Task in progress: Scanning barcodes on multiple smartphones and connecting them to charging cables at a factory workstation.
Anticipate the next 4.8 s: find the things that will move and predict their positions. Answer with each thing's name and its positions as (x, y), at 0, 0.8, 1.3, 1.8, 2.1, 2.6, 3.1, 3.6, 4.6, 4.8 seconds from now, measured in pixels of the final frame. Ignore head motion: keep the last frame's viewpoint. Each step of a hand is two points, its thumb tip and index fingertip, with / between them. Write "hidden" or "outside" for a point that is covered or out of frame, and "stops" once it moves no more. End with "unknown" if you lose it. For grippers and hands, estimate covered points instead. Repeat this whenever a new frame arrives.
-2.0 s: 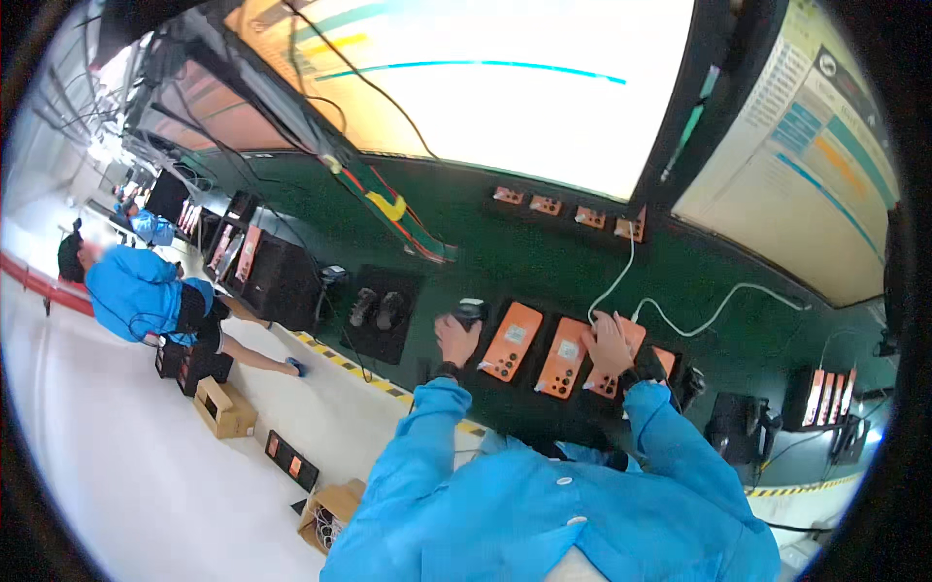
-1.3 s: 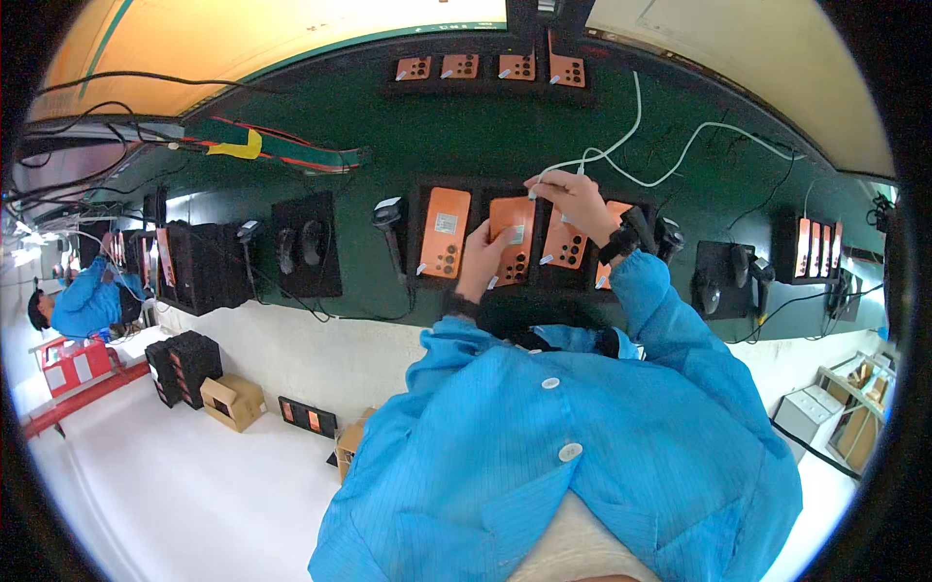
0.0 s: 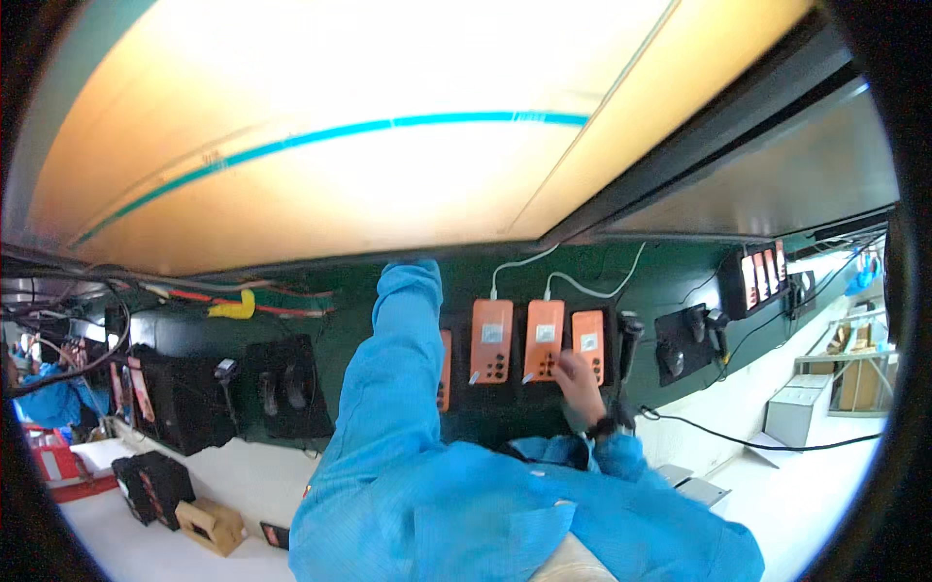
black foam phone tray: (448, 223) (433, 229) (411, 362) (382, 452) (507, 390) (520, 370) (508, 371) stops
orange smartphone: (374, 230) (359, 261) (342, 419) (291, 525) (405, 405) (438, 394) (429, 387) stops
orange smartphone: (424, 220) (413, 227) (391, 362) (340, 480) (477, 393) (488, 378) (472, 378) stops
orange smartphone: (480, 215) (468, 212) (440, 333) (411, 428) (548, 384) (546, 364) (528, 366) stops
orange smartphone: (527, 211) (515, 205) (481, 311) (479, 380) (603, 376) (597, 351) (585, 355) stops
left hand: (418, 232)/(414, 227) (416, 287)/(402, 278) (414, 451)/(403, 437) (330, 563)/(313, 533) (406, 467)/(397, 435) (483, 441)/(474, 446) (628, 442)/(618, 437) (715, 385)/(709, 370) (738, 344)/(732, 346) (759, 281)/(753, 280)
right hand: (554, 372)/(556, 358) (519, 381)/(514, 373) (517, 375)/(509, 374) (536, 366)/(502, 367) (614, 386)/(607, 369) (581, 402)/(584, 391) (679, 439)/(669, 431) (747, 370)/(731, 375) (769, 238)/(766, 242) (772, 232)/(769, 234)

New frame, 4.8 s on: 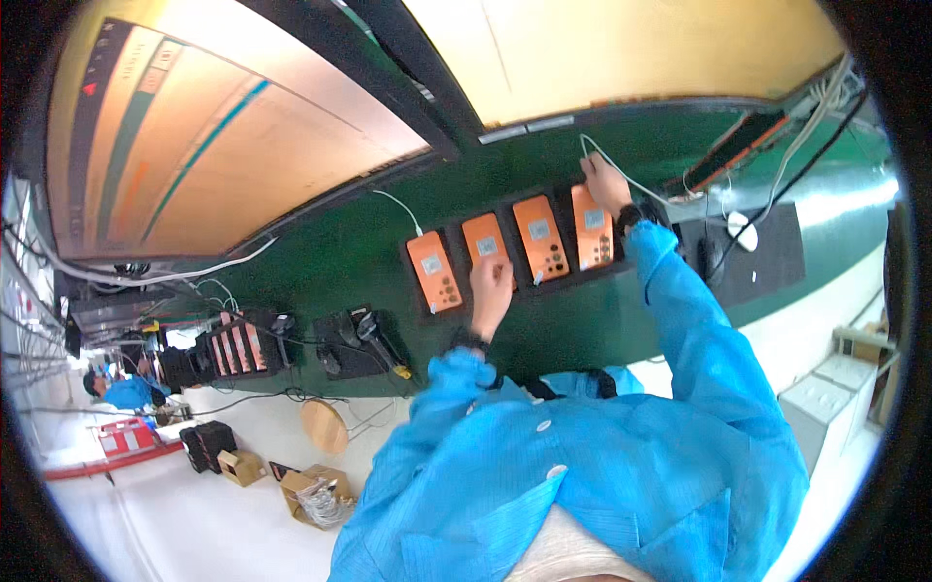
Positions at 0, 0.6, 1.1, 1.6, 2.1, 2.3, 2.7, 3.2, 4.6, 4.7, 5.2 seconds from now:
orange smartphone: (540, 239) (540, 239) (540, 239) (540, 239) (545, 238) (538, 237) (540, 245) (551, 262) (537, 219) stops
black barcode scanner: (654, 218) (677, 258) (599, 262) (569, 239) (655, 242) (645, 233) (654, 242) stops
black barcode scanner with yellow tape: (376, 339) (376, 339) (376, 339) (376, 339) (376, 339) (376, 339) (376, 339) (376, 339) (376, 339) (374, 335) (402, 323)
white charging cable: (635, 182) (732, 278) (668, 294) (660, 270) (710, 258) (695, 259) (669, 287) (655, 281) (592, 166) stops
white charging cable: (400, 205) (400, 205) (400, 205) (400, 205) (400, 205) (400, 205) (400, 205) (400, 205) (404, 198) (403, 196) (428, 186)
left hand: (509, 266)/(501, 265) (557, 228)/(524, 187) (552, 227)/(520, 189) (557, 219)/(526, 184) (560, 256)/(543, 238) (544, 243)/(529, 242) (545, 253)/(542, 244) (556, 265)/(551, 257) (420, 358)/(401, 348) (414, 353)/(387, 347) (425, 327)/(424, 329)
right hand: (586, 163)/(591, 167) (672, 268)/(694, 264) (593, 275)/(616, 258) (571, 257)/(595, 240) (649, 248)/(668, 244) (637, 247)/(644, 248) (584, 227)/(580, 223) (550, 231)/(544, 228) (429, 227)/(444, 214) (432, 226)/(443, 222) (475, 221)/(484, 209)

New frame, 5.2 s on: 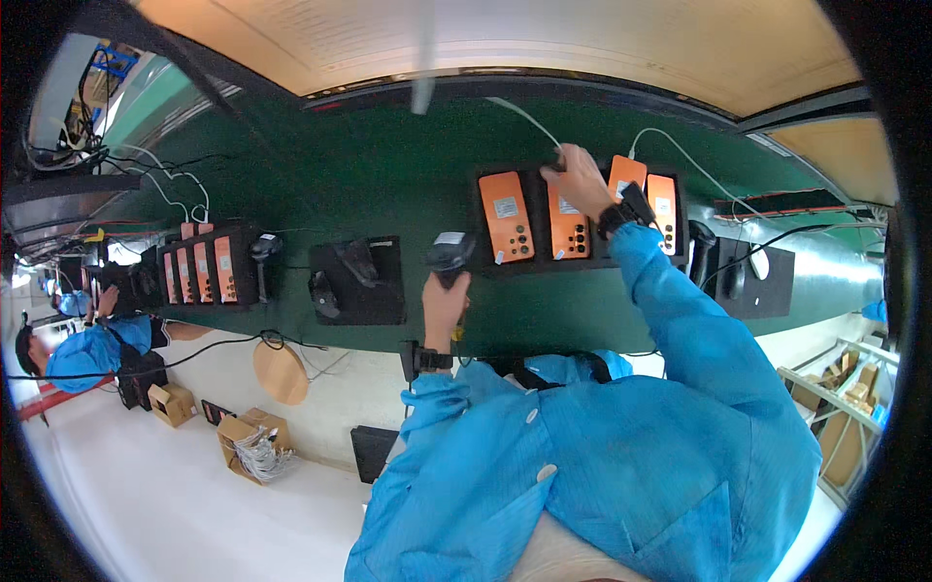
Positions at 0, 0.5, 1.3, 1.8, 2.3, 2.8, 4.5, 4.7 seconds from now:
orange smartphone: (568, 220) (568, 220) (568, 220) (568, 220) (565, 214) (578, 228) (518, 207) (518, 207)
black barcode scanner with yellow tape: (450, 265) (564, 250) (565, 231) (434, 216) (441, 228) stops
white charging cable: (527, 116) (526, 149) (492, 153) (521, 169) (615, 145) (621, 140) (464, 255) hidden
left hand: (467, 273)/(460, 275) (571, 259)/(562, 264) (568, 241)/(556, 247) (449, 220)/(423, 216) (568, 200)/(545, 190) (572, 226)/(557, 201) (359, 423)/(361, 415) (338, 420)/(342, 413)
right hand: (553, 171)/(564, 161) (569, 203)/(581, 182) (565, 201)/(573, 175) (590, 235)/(590, 234) (618, 223)/(612, 226) (591, 189)/(582, 185) (339, 442)/(342, 434) (247, 395)/(253, 392)

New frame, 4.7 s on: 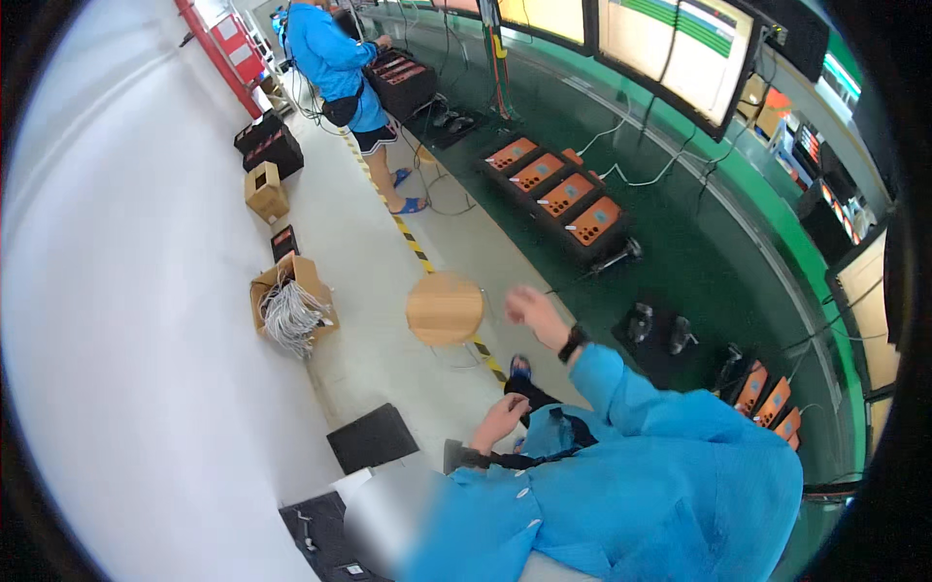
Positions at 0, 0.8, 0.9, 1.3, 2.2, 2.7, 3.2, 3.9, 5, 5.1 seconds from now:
black barcode scanner: (619, 256) (619, 256) (619, 256) (619, 256) (626, 269) (601, 247) (607, 241) (603, 237) (619, 258) (619, 258)
white charging cable: (652, 175) (652, 175) (652, 175) (658, 175) (684, 239) (668, 204) (670, 194) (669, 191) (684, 194) (684, 193)
left hand: (524, 403)/(524, 401) (444, 269)/(443, 279) (462, 241)/(460, 249) (499, 195)/(503, 204) (599, 239)/(612, 207) (596, 241)/(608, 212) (599, 240)/(611, 212) (596, 237)/(608, 210) (602, 242)/(606, 240) (603, 244)/(608, 242)
right hand: (513, 298)/(510, 302) (604, 205)/(613, 212) (611, 198)/(613, 204) (595, 197)/(599, 202) (615, 272)/(628, 287) (592, 249)/(605, 262) (597, 245)/(610, 258) (591, 237)/(603, 252) (639, 228)/(640, 231) (640, 225)/(641, 228)

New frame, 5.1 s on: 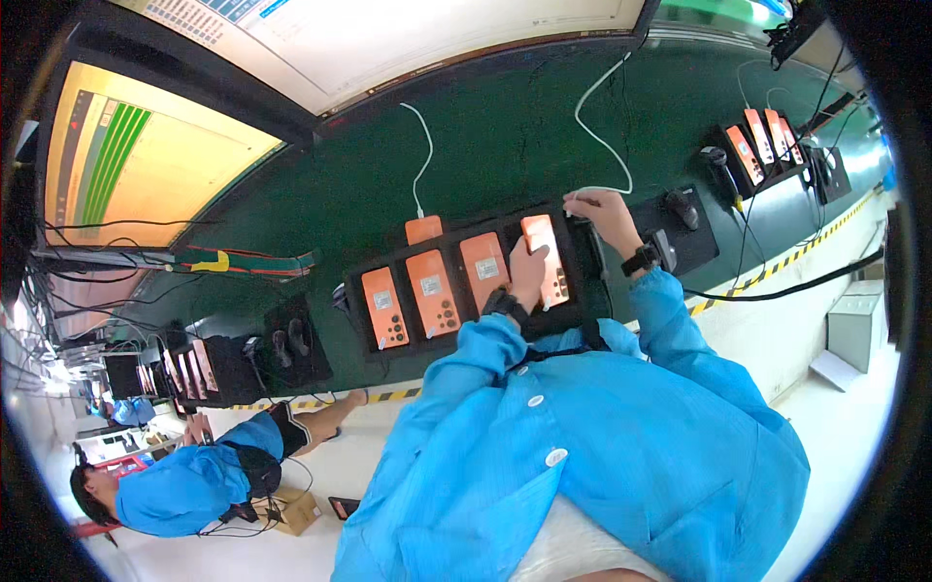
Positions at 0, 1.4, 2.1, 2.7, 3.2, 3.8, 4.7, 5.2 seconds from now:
black barcode scanner with white label: (341, 300) (341, 300) (341, 300) (342, 302) (350, 302) (356, 329) (345, 307) (348, 287)
white charging cable: (431, 151) (431, 151) (459, 154) (422, 172) (388, 189) (383, 197) (395, 198) (413, 185)
left hand: (548, 248)/(542, 236) (517, 247)/(501, 234) (384, 324)/(373, 320) (386, 320)/(377, 315) (361, 311)/(352, 313) (373, 335)/(379, 340) (360, 310)/(365, 314) (375, 298)/(362, 283)
right hand: (573, 205)/(570, 201) (542, 208)/(546, 199) (441, 200)/(454, 206) (432, 224)/(441, 223) (399, 269)/(410, 254) (405, 290)/(408, 268) (410, 290)/(412, 269) (414, 266)/(415, 261)

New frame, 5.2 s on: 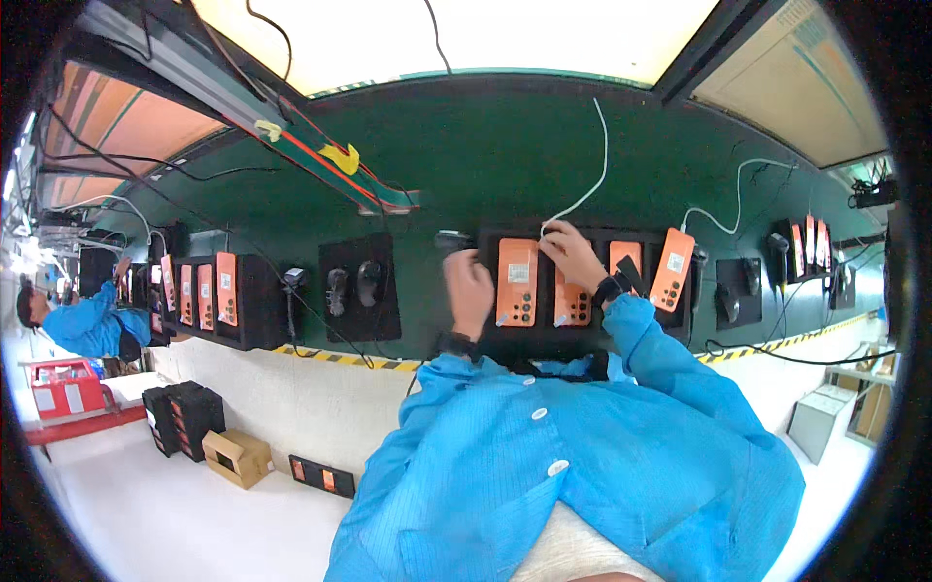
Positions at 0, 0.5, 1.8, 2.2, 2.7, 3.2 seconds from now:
orange smartphone: (517, 282) (515, 289) (518, 278) (504, 274) stops
white charging cable: (601, 175) (625, 191) (593, 184) (587, 173) stops
left hand: (482, 270)/(469, 249) (518, 273)/(502, 248) (501, 267)/(498, 249) (486, 248)/(481, 235) (573, 304)/(557, 287) (571, 331)/(559, 288)
right hand: (544, 250)/(543, 245) (543, 247)/(540, 242) (516, 255)/(521, 238) (568, 340)/(562, 336) (683, 401)/(676, 394) (682, 436)/(675, 430)

